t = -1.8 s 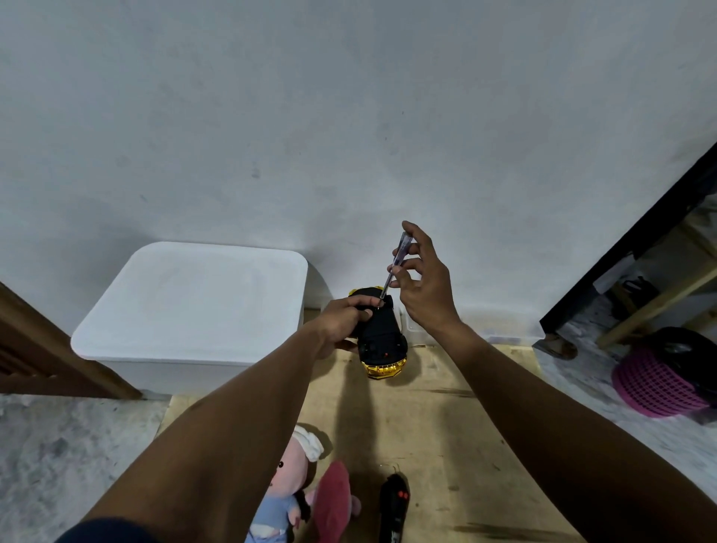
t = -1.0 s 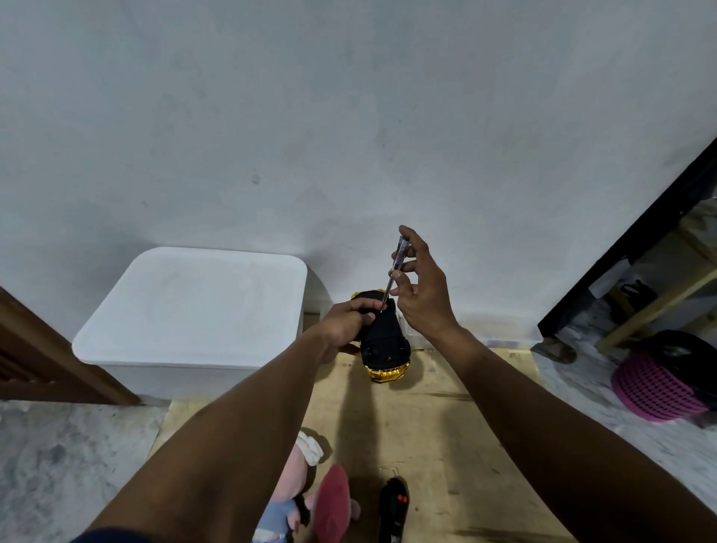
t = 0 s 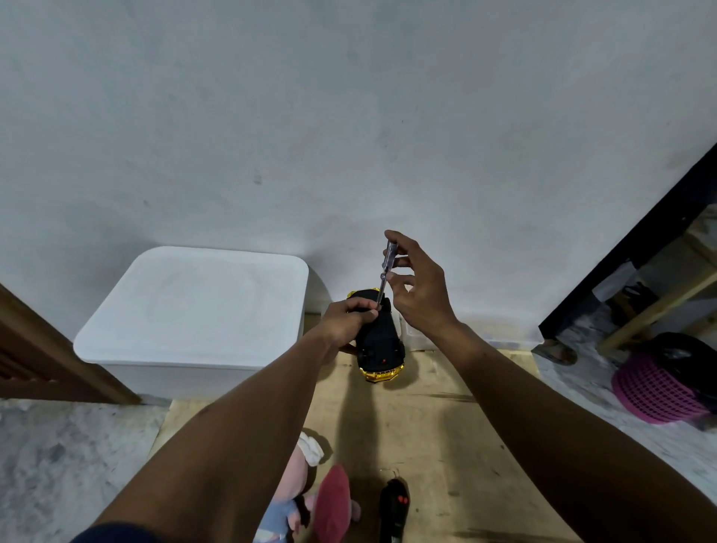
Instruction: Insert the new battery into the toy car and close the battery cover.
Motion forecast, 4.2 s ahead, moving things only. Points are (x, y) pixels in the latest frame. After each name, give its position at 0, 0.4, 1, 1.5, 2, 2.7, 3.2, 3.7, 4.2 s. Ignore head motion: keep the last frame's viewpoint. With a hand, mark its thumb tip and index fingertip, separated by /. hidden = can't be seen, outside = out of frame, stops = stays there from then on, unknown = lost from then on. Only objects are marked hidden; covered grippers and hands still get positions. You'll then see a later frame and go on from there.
left hand: (375, 312)/(380, 307) (372, 310)/(375, 306) (373, 308)/(376, 303) (361, 311)/(372, 304) stops
right hand: (397, 278)/(388, 235) (382, 271)/(377, 236) (374, 261)/(378, 238) (376, 265)/(378, 240) (375, 269)/(378, 237) (377, 265)/(376, 235) (388, 263)/(386, 233) (383, 270)/(379, 236) (378, 269)/(383, 230)

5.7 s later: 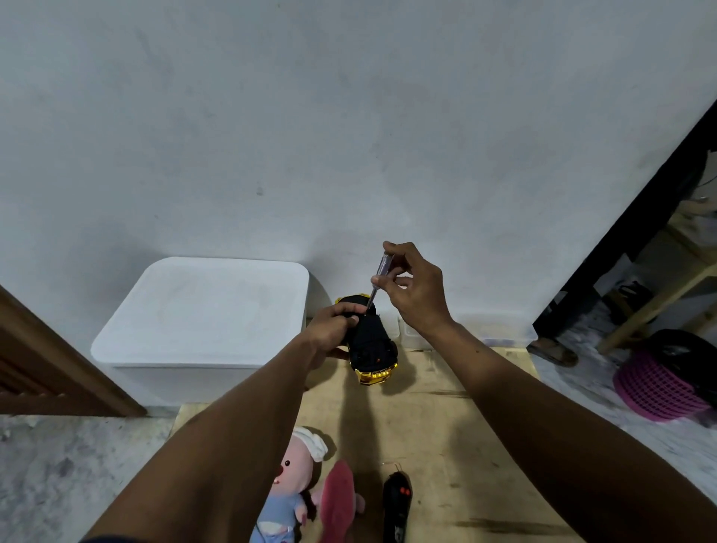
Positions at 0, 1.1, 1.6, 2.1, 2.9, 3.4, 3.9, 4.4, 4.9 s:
clear-handled screwdriver: (378, 280) (372, 281) (378, 275) (381, 271) (379, 269) (374, 272) (368, 276) (376, 268) (383, 303)
left hand: (353, 320)/(367, 312) (353, 320)/(366, 313) (355, 317)/(368, 309) (354, 315)/(369, 306) (355, 313)/(370, 304) (353, 315)/(369, 306) (352, 316)/(367, 308) (352, 316)/(364, 299) (355, 308)/(355, 292)
right hand: (375, 280)/(383, 249) (373, 275)/(371, 244) (375, 270)/(378, 242) (379, 264)/(383, 234) (379, 263)/(381, 232) (372, 266)/(375, 234) (369, 273)/(366, 239) (377, 263)/(376, 229) (354, 329)/(368, 291)

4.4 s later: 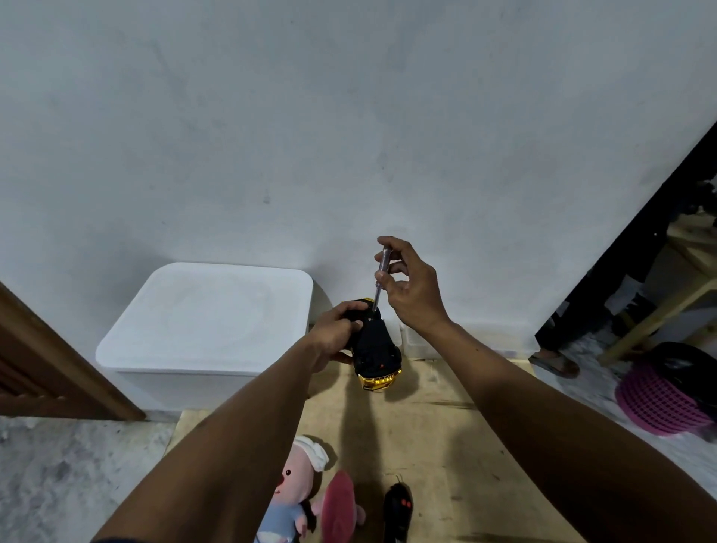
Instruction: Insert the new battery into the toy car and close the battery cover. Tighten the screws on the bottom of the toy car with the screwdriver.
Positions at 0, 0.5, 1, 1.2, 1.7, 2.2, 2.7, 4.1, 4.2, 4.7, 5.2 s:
gold toy car: (373, 345) (378, 343) (378, 336) (371, 337) (366, 402) (368, 426) (360, 417) stops
clear-handled screwdriver: (381, 278) (387, 313) (400, 317) (423, 354) (432, 374) (421, 353) (405, 338) (407, 334) (404, 329) (402, 311) (371, 328)
left hand: (356, 325)/(368, 308) (359, 317)/(359, 301) (371, 316)/(366, 301) (378, 318)/(375, 307) (382, 386)/(359, 365) (389, 394)/(351, 373) (339, 334)/(332, 349) (334, 324)/(336, 338) (331, 322)/(338, 338) (339, 310)/(343, 316) (335, 314)/(338, 320)
right hand: (382, 273)/(382, 239) (358, 338)/(372, 300) (368, 333)/(383, 315) (374, 335)/(380, 325) (413, 351)/(402, 336) (408, 355)/(399, 344) (385, 348)/(378, 332) (380, 338)/(380, 330) (381, 336)/(382, 329) (386, 320)/(381, 305) (369, 341)/(353, 333)

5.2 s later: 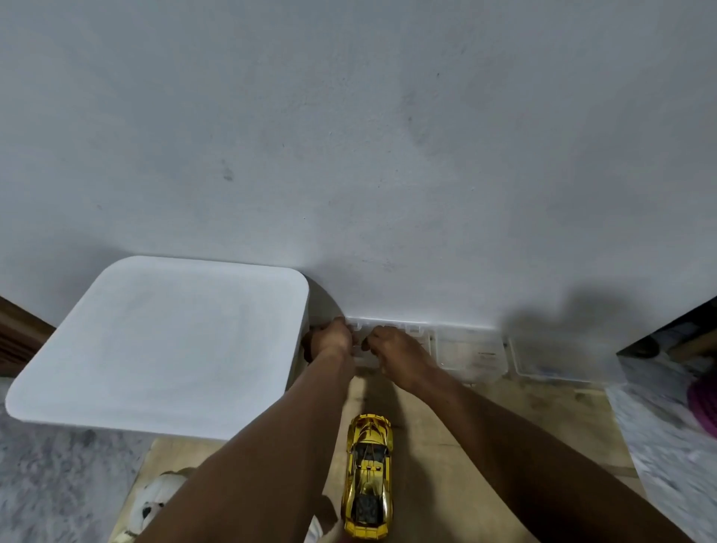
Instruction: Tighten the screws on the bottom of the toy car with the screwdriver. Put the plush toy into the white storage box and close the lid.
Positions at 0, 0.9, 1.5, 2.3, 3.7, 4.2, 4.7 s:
white storage box lid: (174, 344) (174, 344) (174, 344) (199, 341) (190, 327) (205, 327) (463, 400)
left hand: (343, 320)/(348, 327) (346, 362)/(348, 367) (384, 349)/(365, 351) (80, 318)/(67, 306) (38, 326)/(44, 333) (45, 328)/(50, 335) (327, 399)/(317, 388)
right hand: (386, 359)/(366, 347) (410, 372)/(396, 354) (404, 360)/(398, 330) (270, 326)/(308, 326) (287, 337)/(305, 328) (312, 338)/(323, 330) (627, 450)/(627, 444)

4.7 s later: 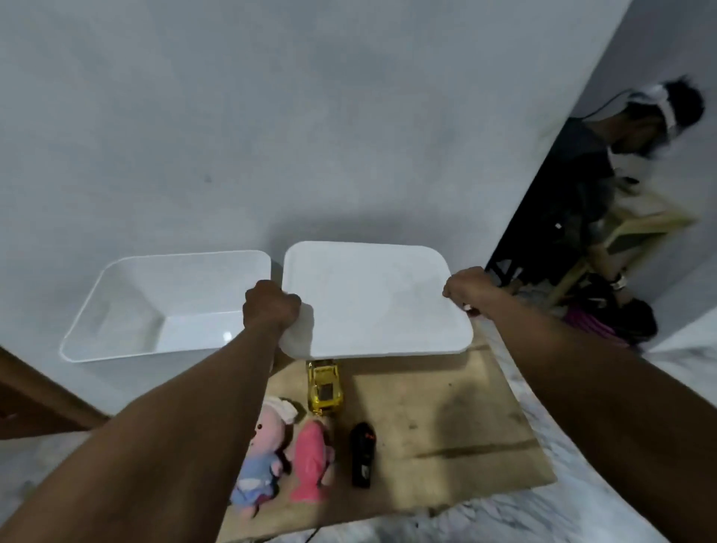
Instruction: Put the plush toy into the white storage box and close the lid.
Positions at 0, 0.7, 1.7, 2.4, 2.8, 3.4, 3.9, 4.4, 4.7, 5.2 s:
white storage box lid: (373, 300) (446, 379) (433, 366) stops
white teddy bear: (170, 447) (170, 447) (196, 468) (112, 440) (84, 283) (183, 319) (177, 327) (171, 336) stops
pink plush doll in blue outfit: (263, 452) (263, 452) (252, 452) (191, 441) (151, 301) (225, 327) (237, 328) stops
pink plush fish: (310, 460) (310, 460) (310, 460) (310, 460) (310, 460) (310, 460) (310, 460) (310, 460) (323, 450) (259, 333)
black remote control: (362, 453) (362, 453) (362, 453) (362, 453) (362, 453) (362, 453) (362, 453) (362, 453) (359, 455) (312, 310)
left hand: (291, 300)/(283, 302) (391, 379)/(372, 376) (193, 429)/(161, 418) (89, 443)/(77, 395) (70, 281)/(66, 253) (171, 307)/(162, 292) (177, 303)/(184, 296) (299, 427)/(293, 415) (337, 453)/(319, 429) (274, 342)/(259, 305)
right hand: (451, 298)/(452, 295) (490, 367)/(499, 365) (217, 447)/(251, 395) (146, 464)/(174, 384) (114, 300)/(141, 241) (199, 309)/(217, 287) (218, 282)/(211, 278) (341, 408)/(351, 395) (340, 445)/(359, 425) (296, 311)/(309, 282)

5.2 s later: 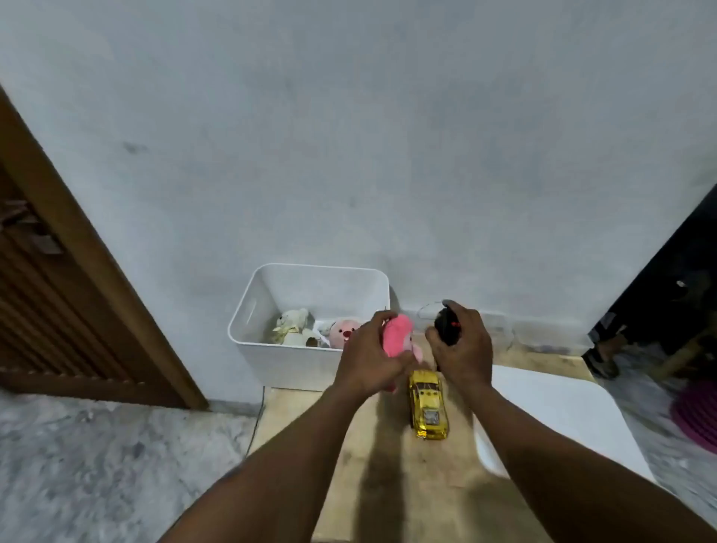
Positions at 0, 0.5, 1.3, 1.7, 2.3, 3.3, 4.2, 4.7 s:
white storage box lid: (563, 423) (563, 423) (563, 423) (563, 423) (560, 431) (511, 308) (318, 304) (318, 306)
pink plush fish: (398, 344) (300, 291) (309, 325) (309, 325) (309, 325) (309, 325) hidden hidden
black remote control: (447, 330) (344, 302) (330, 330) (330, 330) (330, 330) (330, 330) hidden hidden
left hand: (416, 354)/(402, 318) (316, 302)/(307, 283) (318, 300)/(306, 289) (434, 320)/(430, 319) (504, 400)/(470, 391) (426, 274)/(418, 262) (253, 290)/(251, 290) (250, 288)/(251, 281)
right hand: (428, 329)/(442, 304) (330, 300)/(343, 280) (340, 287)/(340, 283) (491, 314)/(484, 315) (617, 414)/(635, 413) (577, 296)/(579, 321) (374, 289)/(391, 300) (378, 288)/(392, 295)

